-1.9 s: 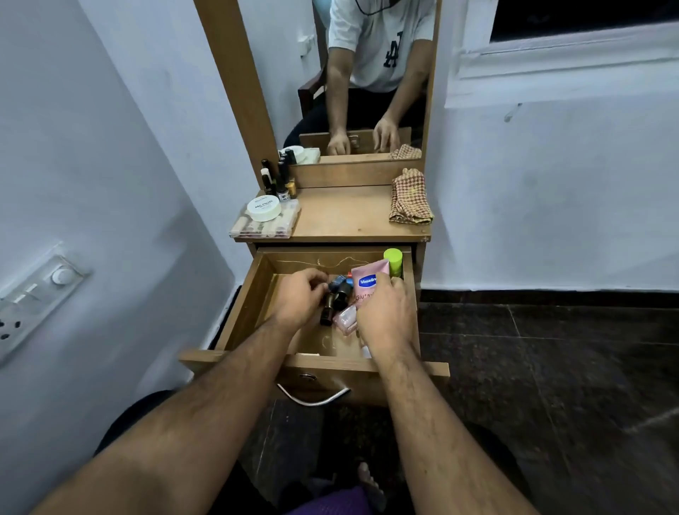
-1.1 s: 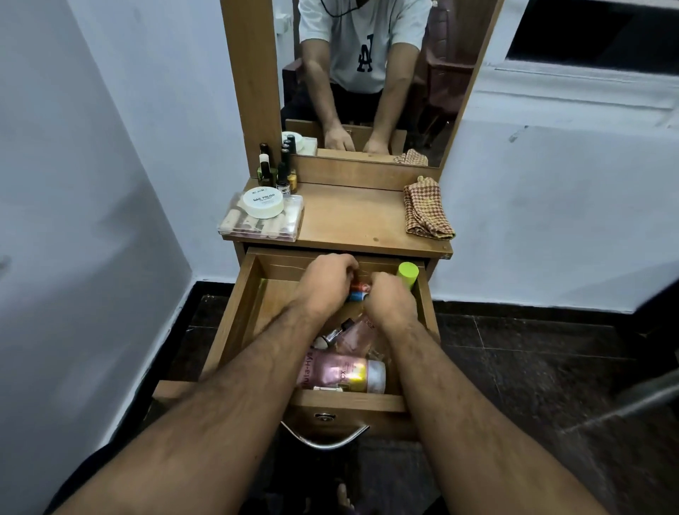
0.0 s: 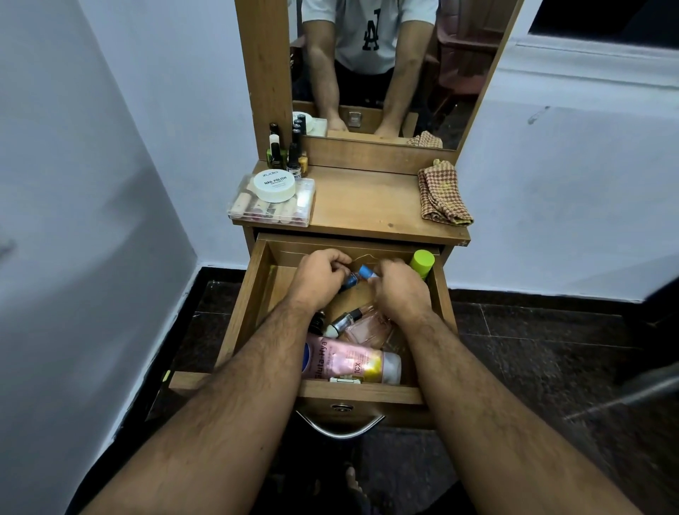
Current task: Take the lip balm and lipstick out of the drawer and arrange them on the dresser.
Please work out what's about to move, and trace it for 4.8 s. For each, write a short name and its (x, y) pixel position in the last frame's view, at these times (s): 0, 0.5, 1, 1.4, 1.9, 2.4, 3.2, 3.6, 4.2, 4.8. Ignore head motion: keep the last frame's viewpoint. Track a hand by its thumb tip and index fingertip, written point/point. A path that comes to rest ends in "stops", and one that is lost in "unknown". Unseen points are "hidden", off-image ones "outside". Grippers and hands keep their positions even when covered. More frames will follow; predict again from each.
blue-capped lip balm: (370, 275) (354, 268) (347, 274) (349, 273) (355, 260) (348, 180) (343, 183) hidden hidden (323, 173)
red-capped lip balm: (372, 281) (372, 281) (371, 298) (370, 285) (374, 258) (357, 178) (352, 189) (337, 173) (336, 168) (333, 174)
left hand: (344, 268)/(351, 259) (354, 263)/(353, 259) (351, 266)/(349, 263) (353, 264)/(350, 261) (356, 250)/(354, 242) (350, 182)/(349, 185) (338, 191)/(338, 187) (324, 164)/(321, 163) (325, 164)/(331, 157) (370, 294)/(382, 292)
right hand: (372, 277)/(375, 272) (379, 271)/(371, 261) (378, 295)/(377, 292) (378, 287)/(375, 278) (374, 262)/(371, 256) (354, 181)/(352, 188) (358, 189)/(356, 190) (336, 184)/(334, 180) (349, 175)/(347, 169) (413, 275)/(406, 275)

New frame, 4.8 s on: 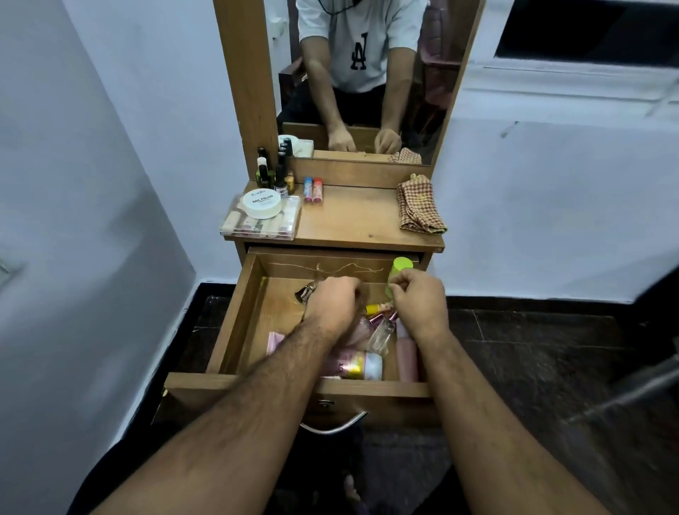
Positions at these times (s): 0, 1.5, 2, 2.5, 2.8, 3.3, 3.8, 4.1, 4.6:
yellow-capped lip balm: (379, 308) (379, 278) (306, 262) (289, 278) (292, 281) (295, 285) (298, 286) (298, 286) (297, 276)
pink Vaseline lotion tube: (342, 362) (342, 362) (342, 362) (342, 362) (342, 362) (342, 362) (342, 362) (315, 357) (301, 362)
pink glass perfume bottle: (360, 330) (360, 330) (360, 330) (360, 330) (353, 325) (342, 316) stops
left hand: (354, 300)/(365, 299) (363, 295)/(362, 274) (308, 272)/(305, 260) (293, 289)/(287, 280) (295, 291)/(289, 281) (295, 295)/(292, 283) (298, 297)/(296, 286) (299, 296)/(296, 284) (298, 287)/(294, 276)
right hand: (394, 282)/(387, 282) (381, 279)/(391, 271) (375, 289)/(369, 288) (364, 306)/(351, 303) (338, 342)/(337, 303) (355, 313)/(360, 298) (375, 310)/(380, 311) (347, 370)/(351, 348) (328, 358)/(335, 351)

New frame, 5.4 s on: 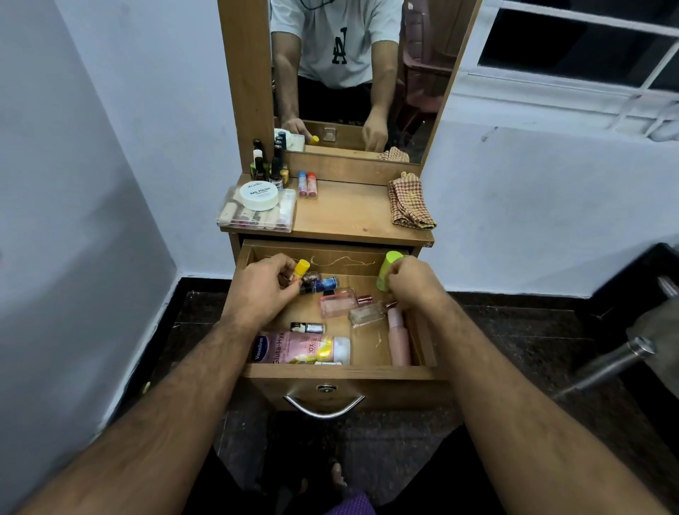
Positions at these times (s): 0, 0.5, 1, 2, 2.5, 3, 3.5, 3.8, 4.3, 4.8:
yellow-capped lip balm: (299, 272) (295, 272) (289, 267) (295, 272) (318, 204) (330, 184) (327, 191) (325, 184) (318, 178) (317, 183)
black-capped brown lipstick: hidden hidden hidden (338, 280) (345, 199) (345, 184) (341, 191) (332, 186) (326, 185) (326, 185)
clear glass perfume bottle: (368, 314) (368, 314) (326, 326) stops
left hand: (301, 282)/(298, 271) (297, 281)/(294, 270) (292, 277)/(288, 268) (299, 282)/(294, 271) (326, 205)/(317, 202) (331, 184)/(325, 185) (337, 197)/(324, 190) (316, 188)/(318, 188) stops
right hand: (390, 277)/(387, 284) (379, 309)/(373, 304) (345, 327)/(340, 319) (342, 288)/(344, 288) (345, 210)/(344, 218) (343, 185)/(346, 199) (343, 195)/(341, 201) (336, 189)/(335, 190) (340, 191)/(331, 188) (340, 196)/(338, 197)

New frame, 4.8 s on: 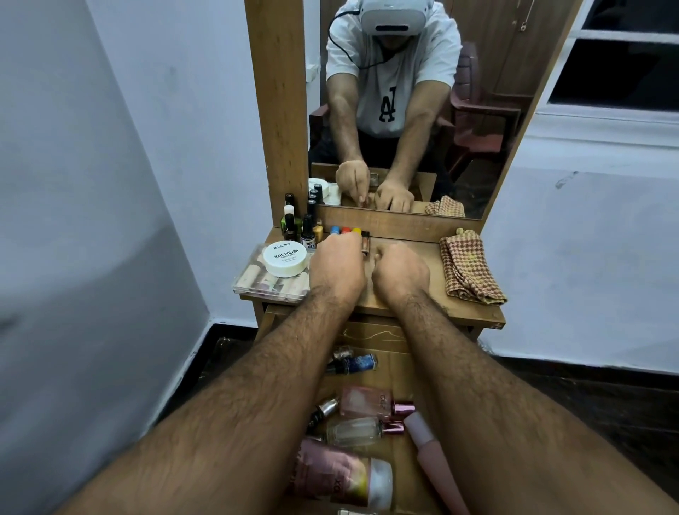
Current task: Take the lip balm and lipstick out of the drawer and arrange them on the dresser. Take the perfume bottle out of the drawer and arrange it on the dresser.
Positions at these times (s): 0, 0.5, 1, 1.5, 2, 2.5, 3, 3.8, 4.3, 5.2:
small brown bottle with dark cap: (342, 354) (342, 354) (342, 354) (342, 354) (342, 354) (339, 363) (320, 344) (308, 334) (307, 335) (361, 250)
small dark bottle with gold cap: (323, 412) (323, 412) (323, 412) (323, 412) (323, 412) (323, 412) (323, 412) (318, 416) (335, 385) (388, 286)
left hand: (352, 247)/(357, 245) (355, 302)/(359, 288) (327, 387)/(335, 379) (334, 388)/(342, 375) (322, 363)/(330, 337) (334, 376)/(331, 365) (332, 349)/(324, 344) (318, 338)/(308, 317) (318, 339)/(309, 325) (364, 261)/(354, 240)
right hand: (381, 257)/(378, 257) (401, 277)/(398, 261) (414, 385)/(398, 384) (395, 406)/(383, 403) (388, 395)/(379, 379) (383, 397)/(375, 371) (381, 395)/(375, 374) (324, 412)/(319, 389) (343, 388)/(346, 381) (385, 280)/(393, 269)

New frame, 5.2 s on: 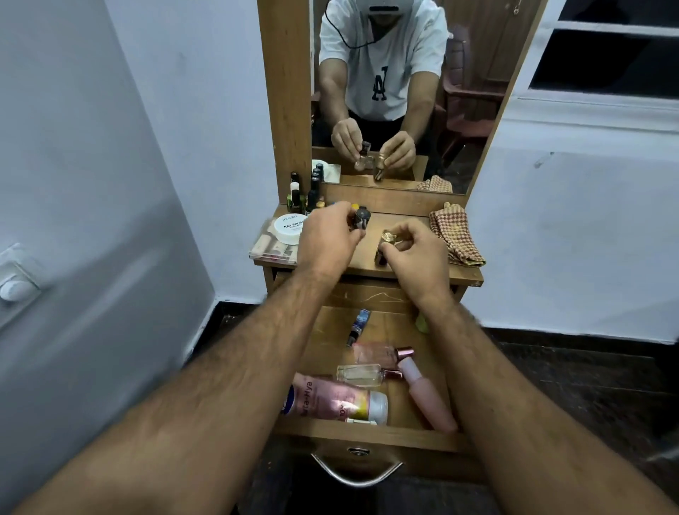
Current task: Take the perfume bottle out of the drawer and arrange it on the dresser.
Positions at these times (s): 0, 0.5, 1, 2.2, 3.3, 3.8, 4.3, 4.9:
small brown bottle with dark cap: (361, 219) (374, 203) stops
small dark bottle with gold cap: (384, 248) (390, 222) (389, 206) stops
small silvery bottle with black cap: hidden (322, 371) (322, 371) (322, 371) (322, 371) (320, 348) (318, 332) (323, 335)
left hand: (364, 227)/(355, 209) (375, 213)/(373, 195) (376, 205)/(371, 190) (353, 303)/(356, 297) (329, 346)/(333, 345) (324, 348)/(323, 334) (331, 344)/(330, 332) (329, 352)/(329, 332)
right hand: (381, 244)/(388, 234) (392, 214)/(393, 205) (391, 202)/(392, 191) (386, 291)/(381, 283) (375, 326)/(372, 324) (364, 336)/(357, 307) (371, 342)/(371, 322) (374, 339)/(377, 331)

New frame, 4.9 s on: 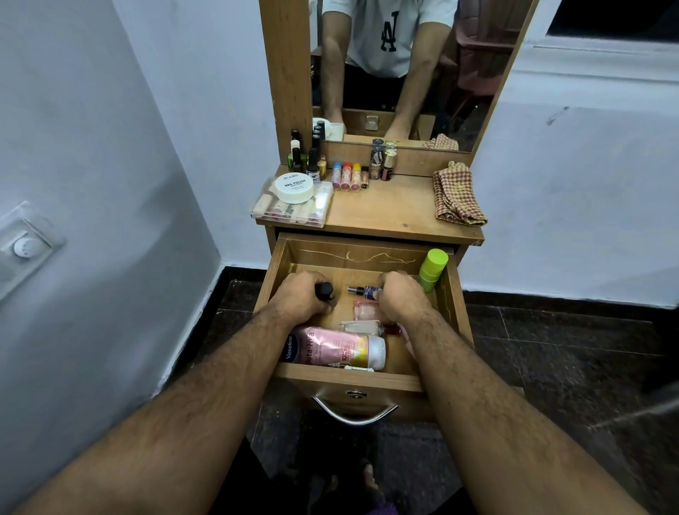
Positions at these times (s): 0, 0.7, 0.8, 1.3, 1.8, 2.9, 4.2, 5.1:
small silvery bottle with black cap: (325, 292) (362, 230) (371, 203) (385, 166) (380, 166) stops
small blue spray bottle: (366, 292) (391, 241) (398, 221) (396, 172) (391, 167) stops
pink glass perfume bottle: (366, 310) (366, 310) (366, 310) (366, 310) (366, 310) (366, 310) (366, 310) (382, 315)
left hand: (331, 308)/(331, 291) (368, 246)/(358, 245) (377, 219)/(372, 211) (383, 179)/(381, 177) (384, 178)/(374, 169) (375, 213)/(375, 202) (356, 304)/(362, 285) (369, 316)/(370, 295)
right hand: (375, 297)/(377, 290) (383, 254)/(387, 241) (390, 234)/(397, 225) (392, 181)/(395, 170) (392, 177)/(394, 168) (409, 219)/(407, 207) (418, 319)/(412, 312) (411, 328)/(413, 315)

